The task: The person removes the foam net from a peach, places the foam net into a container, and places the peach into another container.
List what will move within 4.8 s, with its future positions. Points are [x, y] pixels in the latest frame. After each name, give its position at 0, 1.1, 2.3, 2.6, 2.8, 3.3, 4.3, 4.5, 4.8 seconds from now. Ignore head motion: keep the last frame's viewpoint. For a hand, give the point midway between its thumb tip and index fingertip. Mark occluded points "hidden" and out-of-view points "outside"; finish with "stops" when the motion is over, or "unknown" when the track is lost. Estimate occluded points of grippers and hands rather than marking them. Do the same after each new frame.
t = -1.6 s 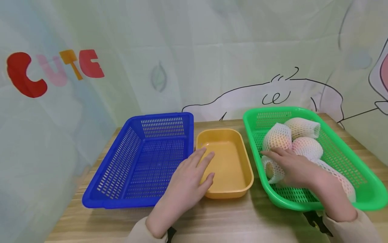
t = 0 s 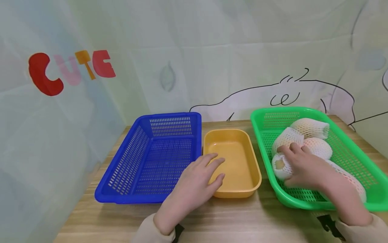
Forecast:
pale yellow peach with pink blush: [287, 166] [274, 153] [244, 163] [241, 163] [240, 162] [240, 159] [235, 161] stops
white foam net sleeve: [286, 166] [274, 153] [249, 163] [247, 163] [247, 162] [249, 160] [244, 162] stops
right hand: [274, 166] [263, 155] [237, 164] [236, 162] [236, 160] [239, 156] [237, 158] [238, 158] [242, 157]

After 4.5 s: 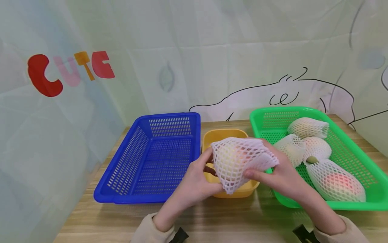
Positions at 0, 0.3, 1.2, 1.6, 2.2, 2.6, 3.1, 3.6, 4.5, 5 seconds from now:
pale yellow peach with pink blush: [232, 161] [229, 161] [217, 157] [209, 156] [184, 156] [173, 157] [171, 161] [171, 165] [178, 179] [176, 178]
white foam net sleeve: [241, 162] [243, 161] [237, 155] [239, 154] [228, 161] [227, 169] [225, 175] stops
left hand: [221, 167] [217, 166] [206, 158] [200, 156] [178, 156] [168, 157] [168, 157] [169, 162] [173, 179] [173, 173]
right hand: [236, 158] [240, 157] [242, 151] [242, 150] [233, 151] [228, 157] [224, 166] [225, 171] [225, 167] [224, 163]

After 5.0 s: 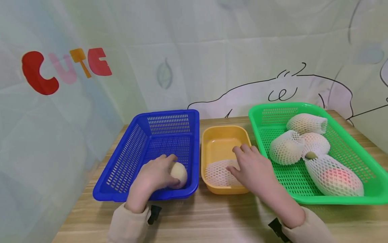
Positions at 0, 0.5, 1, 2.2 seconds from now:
pale yellow peach with pink blush: [176, 175] [169, 176] [160, 175] [160, 175]
left hand: [172, 170] [169, 163] [171, 160] [189, 151]
right hand: [223, 160] [225, 159] [228, 157] [239, 153]

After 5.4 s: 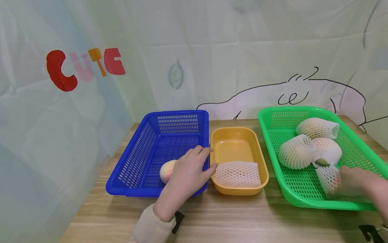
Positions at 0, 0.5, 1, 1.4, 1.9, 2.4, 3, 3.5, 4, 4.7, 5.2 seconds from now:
pink-red peach: hidden hidden hidden [330, 168] [317, 159] [302, 153] [282, 149] [259, 148] [252, 152] [247, 151] [247, 148]
white foam net sleeve: hidden hidden hidden [325, 166] [313, 157] [299, 152] [281, 147] [259, 146] [254, 150] [249, 149] [250, 145]
left hand: [208, 157] [207, 156] [207, 156] [207, 156] [207, 157] [207, 157] [209, 159] [213, 160] [218, 164] [221, 172] [223, 168]

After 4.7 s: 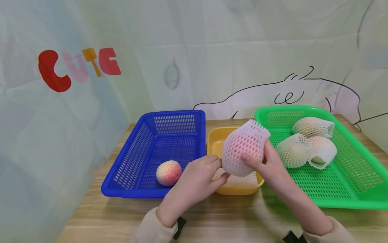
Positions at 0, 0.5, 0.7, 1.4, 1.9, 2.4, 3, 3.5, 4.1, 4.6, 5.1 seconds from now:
pink-red peach: [243, 151] [243, 148] [241, 149] [232, 154] [229, 157] [227, 159] [218, 155] [209, 150] [186, 149] [163, 149] [151, 154]
white foam net sleeve: [245, 148] [246, 145] [245, 145] [239, 150] [238, 151] [238, 152] [234, 151] [230, 145] [232, 140] [231, 142] [228, 149]
left hand: [218, 172] [220, 168] [221, 165] [217, 163] [217, 163] [215, 165] [209, 157] [200, 151] [180, 148] [157, 148] [145, 151]
right hand: [235, 143] [238, 139] [238, 138] [233, 142] [232, 142] [233, 145] [240, 141] [236, 137] [238, 133] [238, 134] [234, 139]

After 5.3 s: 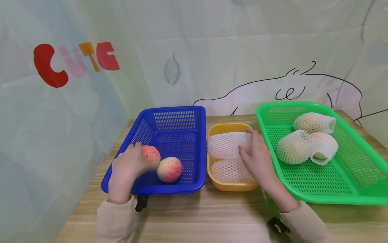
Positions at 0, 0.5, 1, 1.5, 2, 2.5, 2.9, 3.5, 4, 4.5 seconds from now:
pink-red peach: [149, 158] [145, 168] [146, 170] stops
left hand: [142, 152] [137, 163] [139, 164] [142, 164] [144, 159] [150, 153] [164, 148] [188, 146] [206, 151] [210, 155]
right hand: [235, 138] [232, 148] [229, 152] [228, 151] [227, 149] [228, 145] [229, 142] [232, 142] [243, 142] [263, 140]

